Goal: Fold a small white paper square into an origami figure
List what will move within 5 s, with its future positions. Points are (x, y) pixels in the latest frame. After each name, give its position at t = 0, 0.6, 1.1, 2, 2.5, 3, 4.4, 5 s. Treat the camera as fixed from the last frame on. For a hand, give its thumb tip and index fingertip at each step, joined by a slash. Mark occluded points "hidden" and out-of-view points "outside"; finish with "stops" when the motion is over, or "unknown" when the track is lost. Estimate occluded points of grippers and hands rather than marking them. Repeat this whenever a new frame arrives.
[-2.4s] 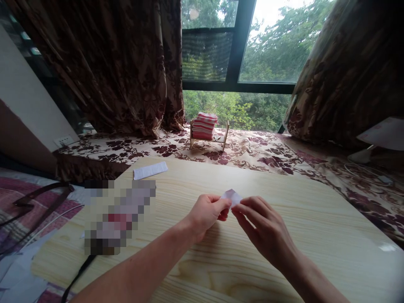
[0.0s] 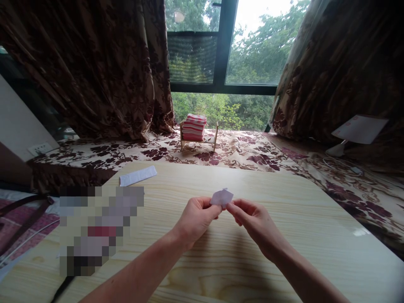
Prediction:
small folded white origami paper: (222, 198) (221, 197) (220, 198) (222, 197) (235, 193) (229, 198) (226, 202) (225, 203)
left hand: (226, 206)/(225, 216) (227, 205)/(223, 216) (228, 204)/(227, 210) (220, 202)/(220, 212) (214, 194)/(219, 203) (229, 212)/(234, 209) (219, 203)/(222, 205) (218, 204)/(221, 203)
right hand: (226, 203)/(226, 214) (228, 201)/(228, 208) (225, 203)/(227, 215) (228, 199)/(228, 212) (235, 198)/(237, 207) (229, 205)/(224, 209) (226, 208)/(229, 216) (227, 207)/(229, 216)

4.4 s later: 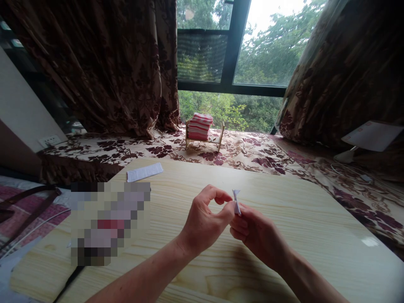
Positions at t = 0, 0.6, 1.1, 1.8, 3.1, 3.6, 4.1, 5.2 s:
small folded white origami paper: (237, 203) (236, 203) (241, 201) (242, 196) (235, 206) (233, 211) (231, 212) (232, 216)
left hand: (231, 203)/(233, 205) (229, 204)/(232, 203) (224, 199)/(228, 204) (222, 201)/(228, 190) (235, 200)/(242, 211) (236, 201)/(241, 217) (230, 202)/(234, 216) (232, 206)/(233, 220)
right hand: (237, 208)/(240, 217) (237, 207)/(239, 217) (239, 206)/(246, 217) (253, 205)/(251, 206) (243, 205)/(243, 209) (240, 206)/(238, 206) (242, 209)/(232, 204) (239, 211)/(235, 209)

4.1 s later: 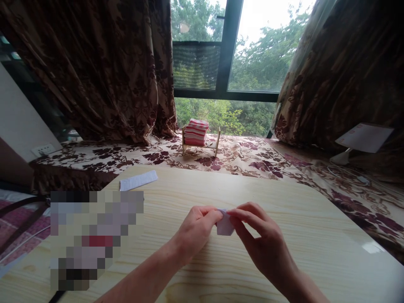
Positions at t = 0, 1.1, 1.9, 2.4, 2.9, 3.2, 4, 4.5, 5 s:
left hand: (223, 213)/(227, 229) (225, 217)/(227, 233) (225, 213)/(220, 233) (225, 213)/(225, 233) (227, 210)/(231, 228) (230, 218)/(236, 230) (230, 217)/(239, 232) (230, 216)/(234, 232) (228, 215)/(230, 231)
right hand: (236, 220)/(225, 215) (233, 222)/(228, 220) (236, 226)/(224, 221) (240, 213)/(236, 225) (239, 215)/(236, 222) (238, 218)/(237, 220) (237, 220)/(230, 217) (239, 221)/(233, 219) (239, 224)/(228, 220)

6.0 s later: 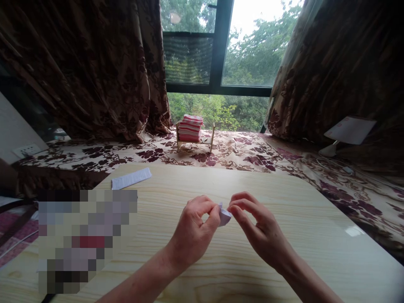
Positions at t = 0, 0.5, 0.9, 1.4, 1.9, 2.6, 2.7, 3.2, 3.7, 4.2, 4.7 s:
small folded white origami paper: (224, 215) (224, 219) (219, 209) (220, 199) (220, 202) (220, 205) (221, 205) (224, 204) (225, 206) stops
left hand: (220, 206)/(224, 222) (225, 210)/(227, 223) (219, 201)/(219, 206) (219, 204)/(218, 211) (214, 203)/(216, 214) (218, 202)/(213, 221) (218, 203)/(212, 221) (224, 207)/(227, 221) (220, 209)/(220, 228) (217, 208)/(221, 222) (218, 210)/(220, 225)
right hand: (232, 208)/(230, 216) (230, 214)/(229, 223) (233, 207)/(229, 205) (229, 215)/(221, 210) (230, 218)/(216, 211) (229, 216)/(218, 213) (229, 215)/(220, 213) (230, 210)/(226, 211) (230, 209)/(229, 213) (235, 206)/(233, 208) (228, 211)/(226, 194)

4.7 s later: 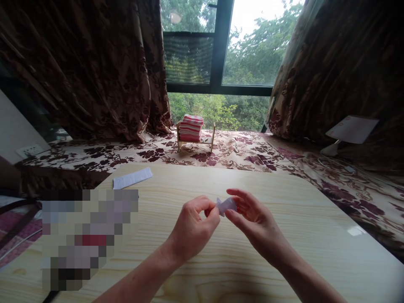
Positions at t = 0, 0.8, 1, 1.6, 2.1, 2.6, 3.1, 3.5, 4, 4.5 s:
left hand: (218, 209)/(220, 224) (218, 205)/(223, 216) (219, 203)/(225, 209) (220, 206)/(228, 212) (222, 209)/(229, 217) (220, 207)/(220, 223) (222, 207)/(220, 223) (222, 208)/(219, 224) (220, 205)/(217, 224) (220, 208)/(227, 221)
right hand: (227, 210)/(226, 193) (230, 207)/(230, 205) (230, 213)/(228, 203) (230, 210)/(224, 208) (228, 211)/(225, 211) (231, 216)/(222, 210) (230, 214)/(223, 211) (231, 216)/(221, 212) (232, 217)/(218, 213) (231, 213)/(227, 212)

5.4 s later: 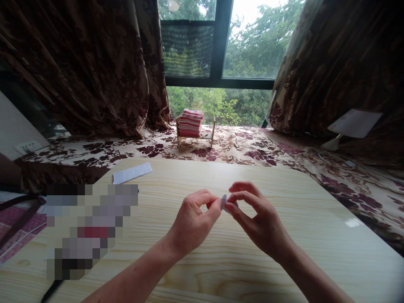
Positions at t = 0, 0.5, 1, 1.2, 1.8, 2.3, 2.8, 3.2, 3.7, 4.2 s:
left hand: (222, 200)/(226, 214) (224, 202)/(227, 214) (223, 199)/(227, 207) (223, 202)/(225, 211) (220, 199)/(218, 210) (223, 202)/(220, 212) (219, 193)/(219, 205) (226, 197)/(229, 205) (227, 203)/(225, 214) (225, 203)/(226, 208)
right hand: (229, 205)/(228, 206) (228, 204)/(228, 213) (232, 200)/(231, 207) (232, 198)/(231, 205) (230, 201)/(228, 203) (227, 207)/(227, 213) (235, 193)/(234, 204) (233, 194)/(228, 206) (233, 196)/(230, 202) (236, 191)/(231, 200)

